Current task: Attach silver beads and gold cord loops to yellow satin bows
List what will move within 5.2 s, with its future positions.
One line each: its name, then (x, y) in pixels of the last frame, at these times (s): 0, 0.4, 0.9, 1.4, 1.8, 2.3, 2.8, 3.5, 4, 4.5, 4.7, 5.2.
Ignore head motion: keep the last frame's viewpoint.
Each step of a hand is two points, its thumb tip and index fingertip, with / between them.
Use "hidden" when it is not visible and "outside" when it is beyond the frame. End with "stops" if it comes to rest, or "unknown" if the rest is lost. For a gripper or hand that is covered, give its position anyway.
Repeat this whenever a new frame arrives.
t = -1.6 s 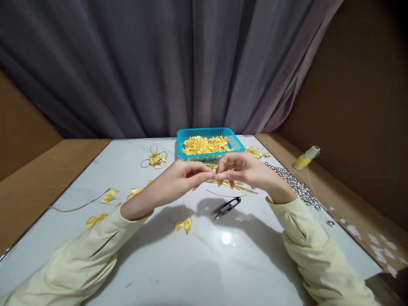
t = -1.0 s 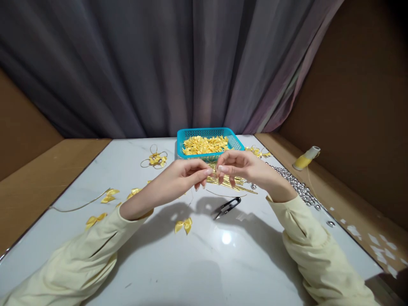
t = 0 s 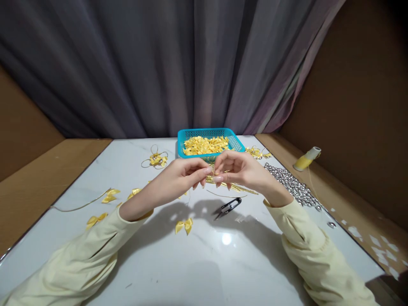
left hand: (213, 170)/(212, 181) (215, 176)/(214, 183) (212, 170)/(209, 180) (214, 174)/(214, 178) (214, 173)/(211, 180) (215, 172)/(212, 178) (211, 177)/(212, 181) (212, 175)/(213, 178) (210, 178)/(213, 180) (213, 181)/(215, 183) (214, 182)/(216, 184) (211, 179)/(215, 180)
right hand: (214, 181)/(218, 171) (217, 177)/(220, 170) (215, 179)/(218, 182) (220, 177)/(217, 183) (221, 178)/(213, 177) (227, 173)/(215, 172) (222, 177)/(214, 180) (221, 175)/(214, 180) (221, 175)/(215, 180) (221, 179)/(214, 184) (221, 179)/(215, 184) (223, 177)/(218, 183)

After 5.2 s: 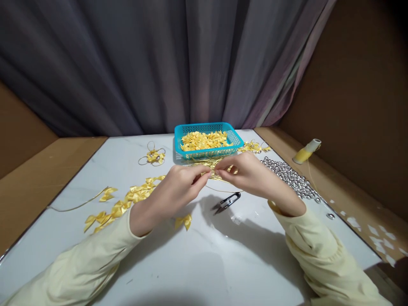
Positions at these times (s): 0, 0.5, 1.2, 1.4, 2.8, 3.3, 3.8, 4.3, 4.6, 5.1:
thin gold cord: (212, 172) (213, 171) (212, 170) (213, 170) (211, 173) (211, 166) (211, 164) stops
left hand: (208, 175)/(212, 176) (207, 174)/(212, 174) (208, 175)/(213, 174) (210, 175)/(212, 177) (209, 177)/(210, 186) (210, 171)/(211, 174) (211, 167)/(211, 174) (210, 169)/(213, 169) (213, 164)/(215, 172) (212, 163)/(216, 169)
right hand: (220, 172)/(215, 178) (221, 172)/(213, 177) (221, 172)/(213, 177) (219, 171)/(213, 176) (218, 173)/(211, 178) (217, 166)/(211, 170) stops

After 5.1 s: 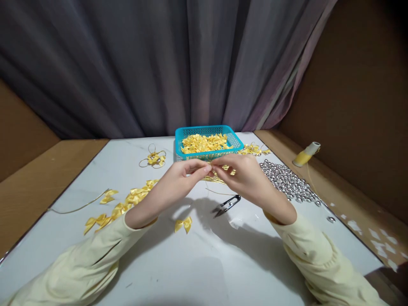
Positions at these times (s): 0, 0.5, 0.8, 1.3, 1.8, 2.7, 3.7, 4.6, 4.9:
left hand: (213, 167)/(217, 173) (211, 168)/(213, 177) (211, 166)/(213, 173) (212, 168)/(211, 176) (212, 170)/(213, 177) (212, 172)/(212, 176) (211, 172)/(213, 179) (209, 174)/(210, 180) (205, 172)/(206, 178)
right hand: (216, 167)/(209, 173) (216, 167)/(209, 173) (216, 168)/(208, 171) (217, 169)/(210, 173) (216, 171)/(209, 175) (217, 171)/(212, 176) (215, 173)/(211, 176) (220, 175)/(214, 178) (222, 174)/(214, 170)

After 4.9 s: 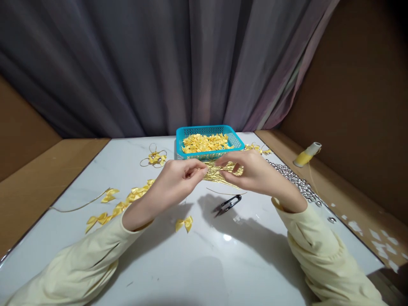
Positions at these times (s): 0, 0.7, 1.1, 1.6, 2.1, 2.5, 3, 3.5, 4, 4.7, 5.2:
thin gold cord: (211, 167) (211, 172) (211, 166) (212, 176) (213, 182) (215, 181) (224, 178) (222, 182) (210, 184) (210, 168) (270, 127)
left hand: (207, 170)/(207, 177) (205, 176)/(208, 185) (196, 169)/(200, 175) (206, 180)/(207, 190) (207, 184)/(203, 197) (211, 185)/(211, 192) (202, 181)/(206, 182) (200, 190)/(196, 200) (212, 183)/(214, 188) (206, 170)/(207, 182) (187, 217)/(181, 223)
right hand: (224, 172)/(215, 169) (221, 177)/(226, 185) (225, 172)/(221, 176) (224, 181)/(228, 191) unknown

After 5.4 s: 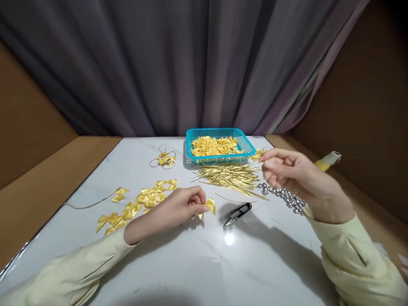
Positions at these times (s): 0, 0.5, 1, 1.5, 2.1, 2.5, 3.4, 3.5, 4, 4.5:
yellow satin bow: (207, 207) (220, 194) (216, 197) (216, 194) (218, 188) stops
thin gold cord: (261, 166) (233, 202) (228, 208) (227, 199) (230, 197) stops
left hand: (210, 208)/(203, 208) (221, 193)/(219, 197) (219, 193)/(225, 189) (217, 192)/(223, 188) (218, 190)/(217, 188) (218, 190)/(218, 191) stops
right hand: (266, 166)/(264, 163) (236, 203)/(233, 206) (232, 206)/(226, 210) (233, 201)/(227, 205) (240, 198)/(233, 201) (241, 196)/(235, 202) (244, 197)/(237, 205) stops

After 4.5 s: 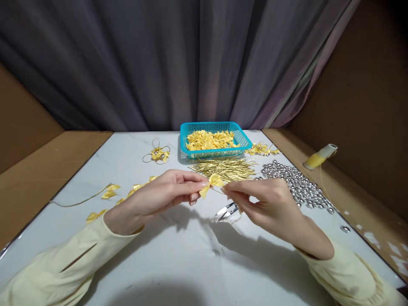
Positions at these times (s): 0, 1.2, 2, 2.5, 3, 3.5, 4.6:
yellow satin bow: (211, 184) (212, 182) (213, 183) (211, 183) (214, 187) (215, 190) (216, 211)
thin gold cord: (221, 192) (219, 191) (218, 190) (219, 200) (213, 200) (220, 190) (216, 199)
left hand: (208, 186)/(212, 188) (211, 183)/(208, 196) (213, 189)/(214, 192) (208, 184)/(211, 188) (210, 186)/(212, 188) (215, 191)/(220, 190) (219, 204)/(218, 218)
right hand: (235, 192)/(229, 201) (232, 193)/(227, 200) (226, 192)/(221, 196) (230, 173)/(231, 177) (215, 197)/(227, 208) (221, 189)/(230, 194) (218, 199)/(225, 207)

